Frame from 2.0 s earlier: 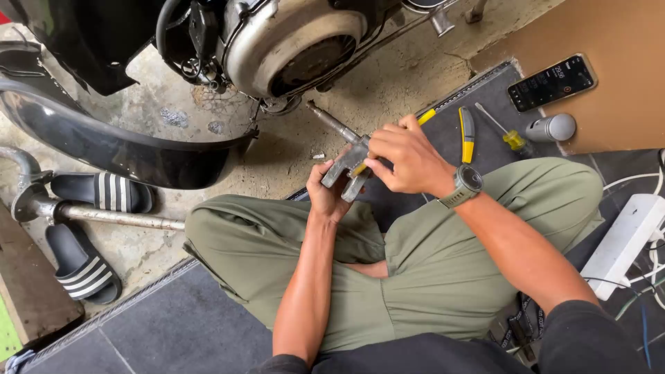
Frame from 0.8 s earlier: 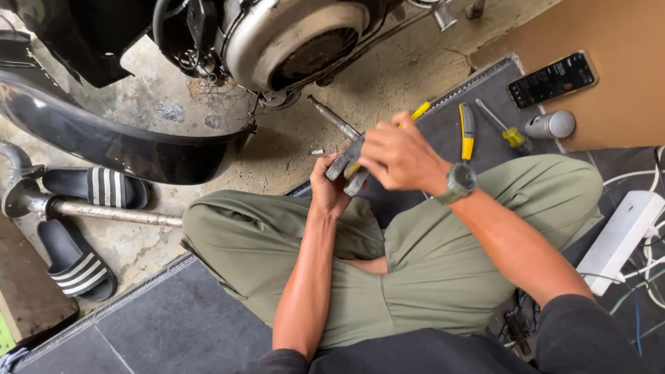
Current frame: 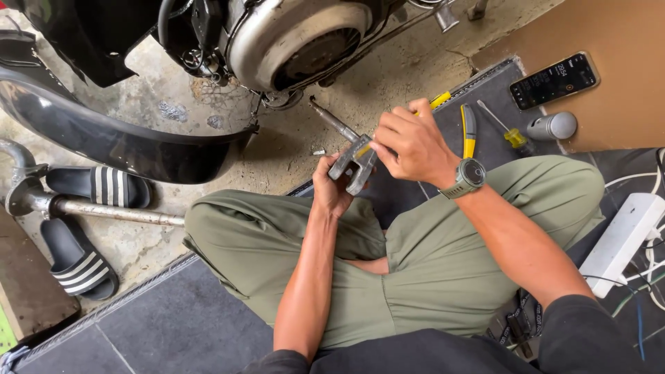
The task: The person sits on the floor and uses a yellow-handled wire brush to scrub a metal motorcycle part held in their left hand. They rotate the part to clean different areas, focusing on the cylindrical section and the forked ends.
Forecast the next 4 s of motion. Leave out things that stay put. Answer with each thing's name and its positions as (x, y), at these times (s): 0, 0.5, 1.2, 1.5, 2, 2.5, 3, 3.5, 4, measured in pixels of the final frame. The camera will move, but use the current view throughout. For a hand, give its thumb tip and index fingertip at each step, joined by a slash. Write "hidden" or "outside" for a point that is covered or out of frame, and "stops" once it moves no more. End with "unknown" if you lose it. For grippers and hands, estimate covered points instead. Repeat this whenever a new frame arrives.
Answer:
yellow-handled wire brush: (426, 108) (416, 112) (436, 99) (429, 102) (410, 114) (429, 99) (414, 108) stops
left hand: (339, 151)/(355, 149) (339, 153)/(355, 153) (339, 155)/(357, 152) (339, 157)/(356, 156) (341, 157)/(359, 158) (343, 156)/(360, 159) stops
right hand: (369, 142)/(385, 145) (363, 154)/(376, 154) (376, 132)/(392, 132) (370, 139)/(386, 138) (362, 162)/(370, 159) (371, 138)/(383, 135) (366, 152)/(374, 149) stops

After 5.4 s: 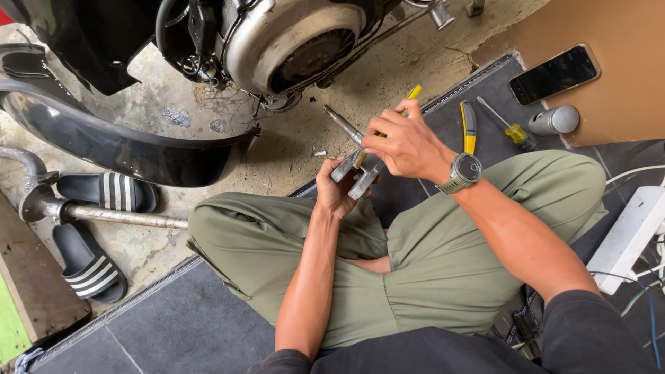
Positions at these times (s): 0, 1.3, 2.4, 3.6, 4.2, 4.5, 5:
yellow-handled wire brush: (406, 103) (401, 101) (395, 105) (392, 107) (409, 97) (407, 99) (400, 104)

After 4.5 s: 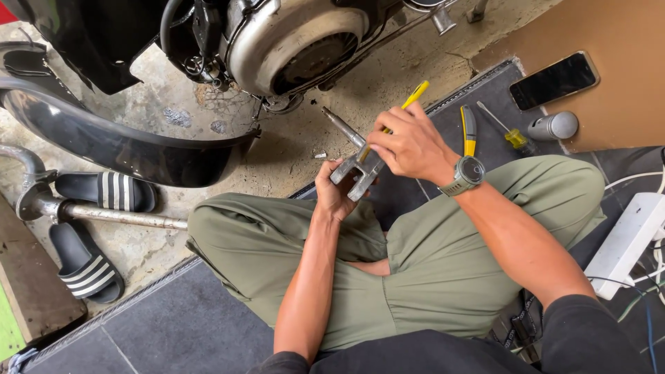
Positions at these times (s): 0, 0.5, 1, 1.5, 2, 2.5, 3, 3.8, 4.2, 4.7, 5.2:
yellow-handled wire brush: (408, 103) (401, 107) (401, 107) (396, 110) (414, 97) (400, 106) (405, 105) (402, 105) (399, 106) (405, 105) (411, 105)
left hand: (343, 157)/(354, 163) (344, 155)/(357, 163) (344, 156)/(358, 163) (345, 155)/(359, 161) (345, 157)/(360, 158) (345, 159)/(365, 153) (345, 160)/(365, 150) stops
right hand: (368, 146)/(372, 143) (366, 157)/(366, 156) (365, 153)/(369, 151) (365, 160)/(365, 159) (373, 141)/(380, 142) (369, 154)/(370, 154) (371, 150)/(375, 150) (369, 154)/(373, 155) (369, 154)/(372, 154) (370, 153)/(373, 152) (373, 146)/(375, 146)

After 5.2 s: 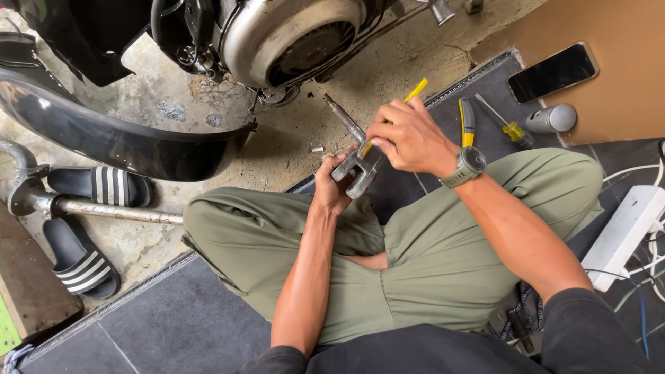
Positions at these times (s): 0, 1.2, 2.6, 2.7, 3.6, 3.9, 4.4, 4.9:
yellow-handled wire brush: (408, 98) (410, 109) (422, 145) (426, 143) (410, 128) (407, 124) (418, 120) (406, 128)
left hand: (344, 156)/(361, 141) (346, 158)/(362, 144) (342, 159)/(356, 151) (343, 157)/(358, 149) (342, 155)/(359, 151) (347, 162)/(355, 163) (346, 155)/(365, 141) (348, 165)/(360, 157)
right hand: (370, 139)/(373, 139) (362, 149)/(363, 150) (361, 158)/(369, 158) (365, 154)/(373, 153) (359, 151)/(365, 155) (356, 156)/(365, 158) (373, 150)/(378, 149) (356, 162)/(367, 163)

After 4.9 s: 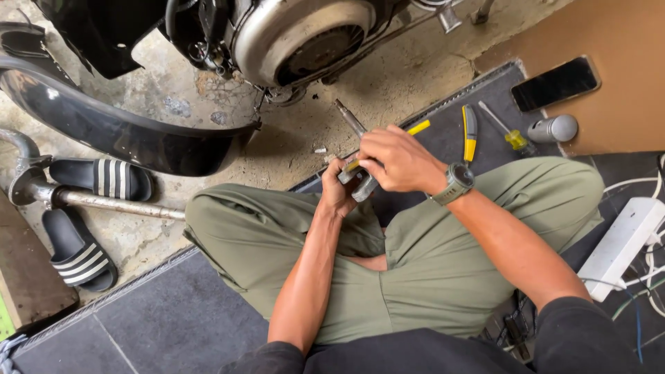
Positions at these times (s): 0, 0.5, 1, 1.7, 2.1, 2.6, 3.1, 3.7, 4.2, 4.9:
yellow-handled wire brush: (410, 131) (427, 123) (404, 137) (428, 123) (423, 123) (406, 132) (418, 122) (411, 129) (414, 127) (407, 136)
left hand: (352, 165)/(363, 159) (349, 160)/(370, 149) (346, 160)/(363, 146) (348, 161)/(367, 147) (346, 159)/(367, 141) (349, 160)/(367, 147) (349, 160)/(370, 145) (351, 160)/(370, 147) (353, 162)/(373, 149) (355, 164)/(368, 162)
right hand: (360, 162)/(370, 164) (376, 152)/(383, 151) (353, 174)/(364, 174) (374, 152)/(384, 152) (376, 153)/(383, 153) (365, 168)/(369, 169) (377, 155)/(382, 156) (368, 164)/(373, 164) (371, 161)/(372, 163) (365, 169)/(368, 171)

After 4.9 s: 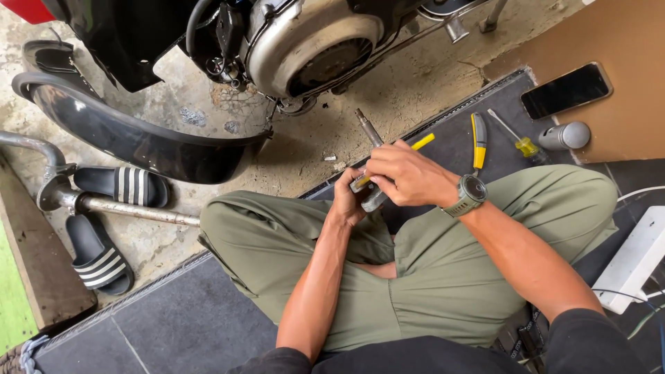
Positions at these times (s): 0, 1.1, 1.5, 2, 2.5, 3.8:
yellow-handled wire brush: (415, 146) (424, 139) (429, 134) (426, 138) (427, 132) (421, 137)
left hand: (363, 174)/(376, 172) (355, 167)/(367, 172) stops
right hand: (373, 179)/(376, 181) (377, 167)/(380, 168) (381, 162)/(384, 162) (378, 165)/(383, 166) (380, 162)/(383, 159) (376, 165)/(378, 165)

